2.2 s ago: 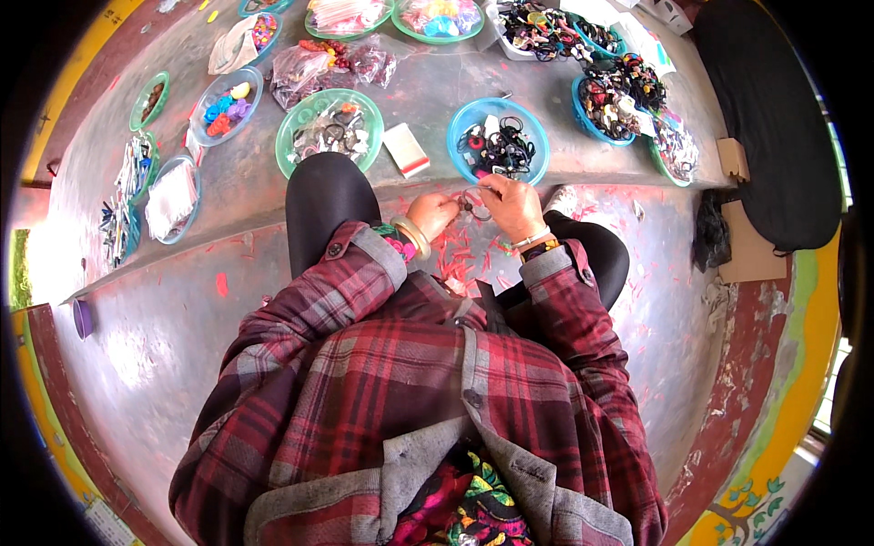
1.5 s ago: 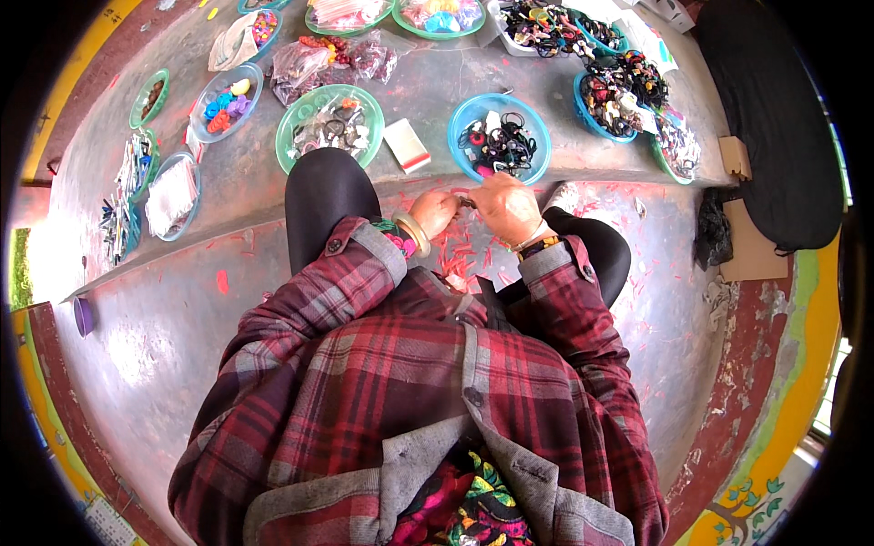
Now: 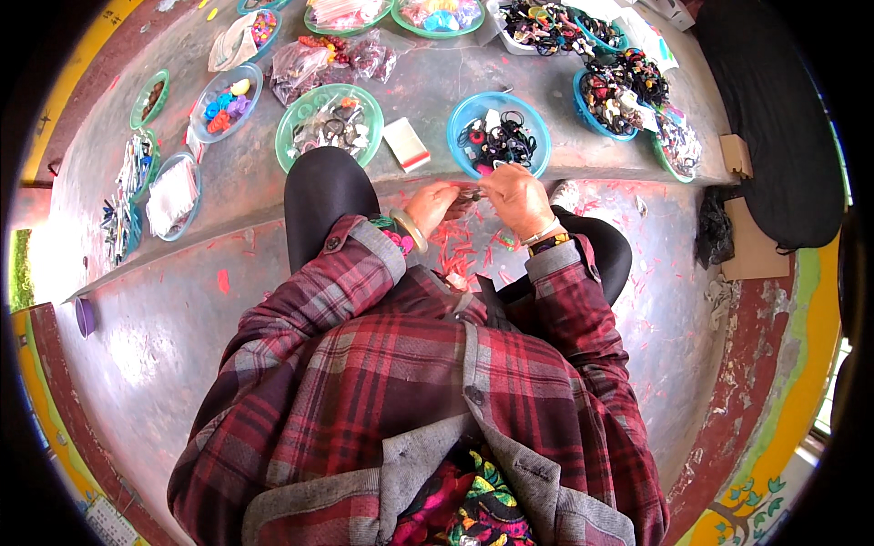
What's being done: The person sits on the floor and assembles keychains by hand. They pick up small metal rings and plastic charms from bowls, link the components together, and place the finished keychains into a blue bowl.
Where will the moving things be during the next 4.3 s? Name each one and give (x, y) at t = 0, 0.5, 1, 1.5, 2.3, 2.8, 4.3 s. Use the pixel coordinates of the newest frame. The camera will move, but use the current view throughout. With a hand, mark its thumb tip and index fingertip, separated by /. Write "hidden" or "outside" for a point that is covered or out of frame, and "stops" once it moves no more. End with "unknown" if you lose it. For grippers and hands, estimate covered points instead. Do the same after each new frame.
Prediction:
right hand: (489, 188)/(488, 188) (483, 197)/(483, 197) (481, 199)/(471, 191) (481, 192)/(474, 185) (480, 194)/(472, 188) (474, 204)/(469, 193) (480, 200)/(475, 199)

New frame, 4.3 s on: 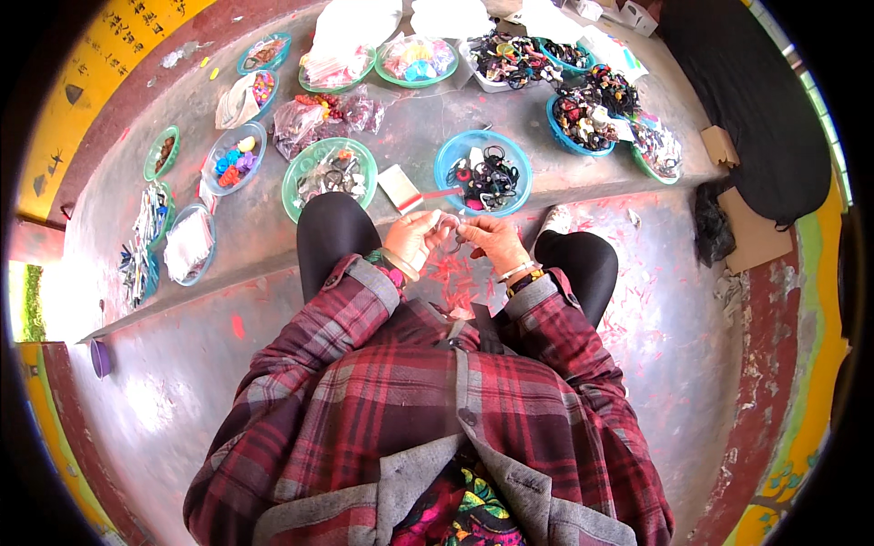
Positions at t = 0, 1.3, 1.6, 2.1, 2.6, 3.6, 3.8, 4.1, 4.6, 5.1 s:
left hand: (434, 212)/(445, 214) (439, 215)/(453, 216) (440, 216)/(453, 216) (450, 230)/(460, 225) (454, 246)/(460, 243) (454, 251)/(459, 250) (453, 251)/(458, 250) (454, 247)/(462, 244) (457, 236)/(462, 237) (453, 240)/(462, 233)
right hand: (466, 227)/(462, 228) (473, 216)/(470, 221) (475, 217)/(473, 223) (465, 225)/(463, 220) (461, 245)/(465, 243) (461, 246)/(464, 243) (461, 248)/(464, 245) (464, 239)/(467, 237) (468, 230)/(465, 230) (463, 235)/(463, 233)

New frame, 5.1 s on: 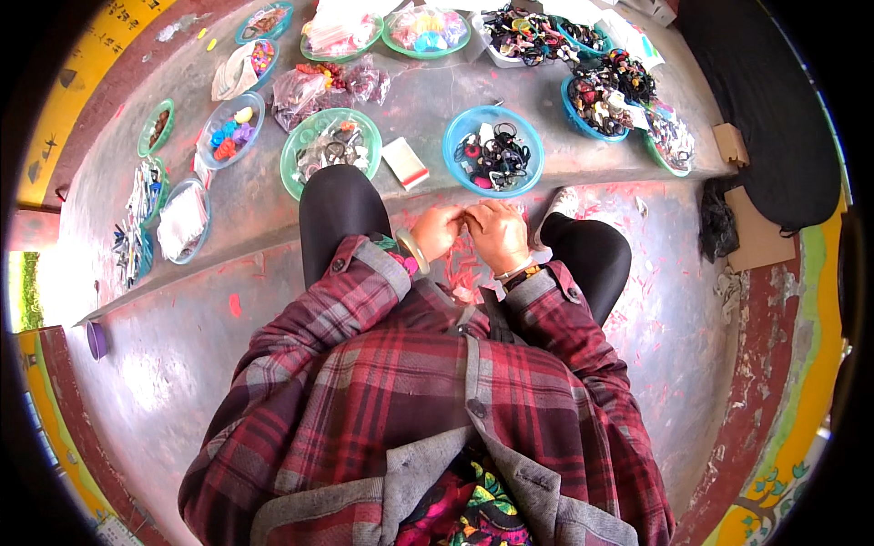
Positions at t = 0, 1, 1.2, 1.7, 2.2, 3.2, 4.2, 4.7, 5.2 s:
clear plastic bag with dark ring trinket: (463, 222) (469, 222) (455, 220) (430, 202) (434, 206) (436, 206) (467, 226) stops
left hand: (462, 221)/(471, 214) (463, 216)/(473, 214) (451, 202)/(463, 203) (426, 185)/(435, 185) (432, 191)/(441, 192) (432, 190)/(444, 191) (456, 204)/(465, 204) stops
right hand: (473, 217)/(473, 214) (482, 211)/(479, 209) (492, 207)/(489, 208) (496, 226)/(497, 224) (485, 256)/(473, 240) (490, 221)/(483, 221) (484, 212)/(483, 210) (485, 212)/(480, 204) (489, 214)/(483, 211)

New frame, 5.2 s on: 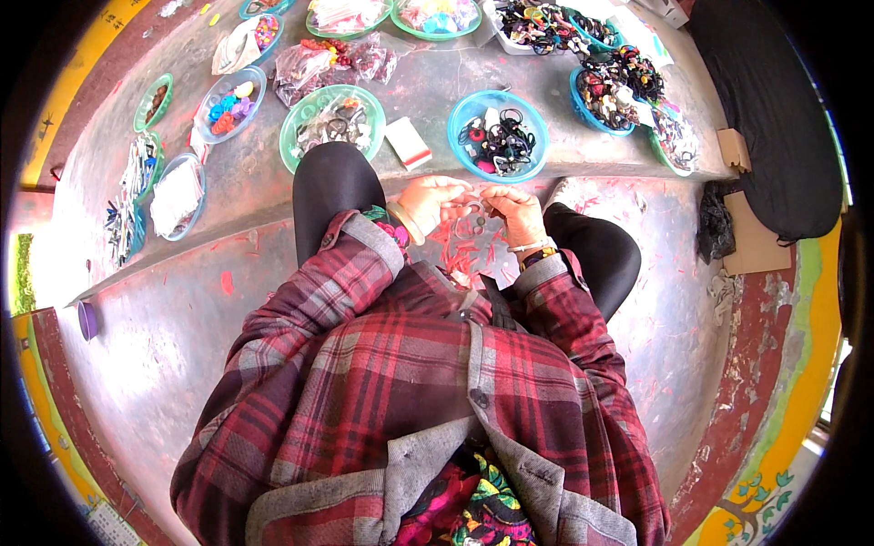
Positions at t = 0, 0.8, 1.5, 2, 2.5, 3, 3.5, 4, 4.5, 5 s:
clear plastic bag with dark ring trinket: (471, 213) (469, 209) (470, 211) (470, 206) (475, 208) (346, 114) (314, 145) (319, 141) hidden hidden
left hand: (456, 185)/(468, 186) (460, 185)/(464, 189) (462, 185)/(467, 189) (462, 180)/(468, 185) (466, 187)/(468, 193) (318, 110)/(325, 108) (279, 149)/(284, 150) (281, 138)/(289, 139) (426, 146)/(427, 154) (409, 156)/(391, 162)
right hand: (493, 198)/(487, 194) (494, 189)/(487, 180) (485, 195)/(484, 193) (494, 190)/(490, 193) (500, 191)/(495, 195) (508, 178)/(496, 185) (499, 183)/(491, 191) (488, 193)/(480, 200) (464, 211)/(461, 219) (472, 217)/(468, 225)

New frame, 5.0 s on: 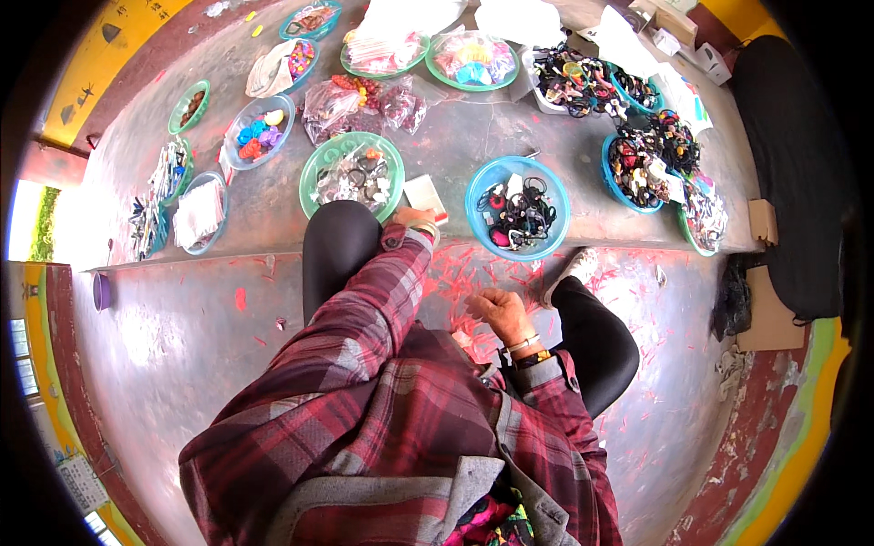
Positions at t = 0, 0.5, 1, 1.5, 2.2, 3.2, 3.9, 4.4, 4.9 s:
stack of small plastic bags with red strip: (425, 198) (430, 198) (467, 242) (468, 289) (464, 280) (468, 292) (467, 287) (469, 286) (472, 294)
left hand: (430, 212)/(412, 214) (437, 206)/(433, 207) (462, 264)/(468, 252) (465, 283)/(474, 282) (461, 274)/(468, 271) (466, 282)/(474, 279) (464, 279)/(474, 273) (468, 281)/(473, 278) (473, 294)/(482, 286)
right hand: (475, 297)/(470, 302) (469, 296)/(465, 301) (500, 265)/(494, 259) (485, 276)/(491, 272) (483, 277)/(498, 259) (488, 281)/(493, 274) (485, 281)/(492, 273) (486, 277)/(486, 273) (483, 283)/(484, 279)

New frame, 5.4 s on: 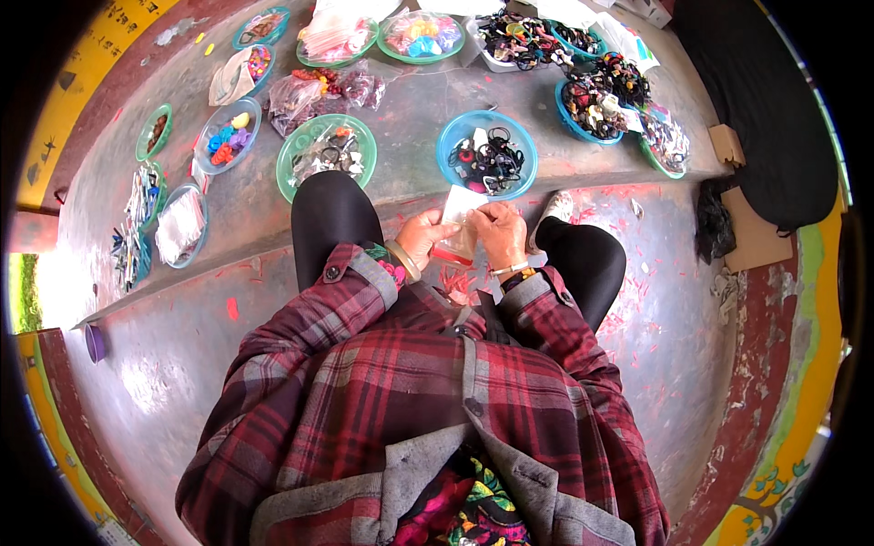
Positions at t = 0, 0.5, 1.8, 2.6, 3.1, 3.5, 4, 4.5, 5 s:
stack of small plastic bags with red strip: (459, 224) (458, 227) (410, 198) (401, 165) stops
empty clear plastic bag: hidden hidden (488, 211) (474, 188) (458, 194) (458, 217) (463, 219) (462, 218) (465, 208)
left hand: (454, 226)/(462, 218) (448, 211)/(458, 212) (397, 187)/(398, 194) (463, 210)/(463, 177) (444, 203)/(447, 205) (446, 205)/(449, 206) (453, 213)/(455, 214) stops
right hand: (474, 215)/(479, 215) (473, 212)/(475, 213) (519, 193)/(516, 199) (499, 198)/(495, 208) (486, 201)/(479, 203) (475, 217)/(467, 215) (475, 219)/(473, 220) (466, 228)/(466, 229) (465, 228)/(471, 231)

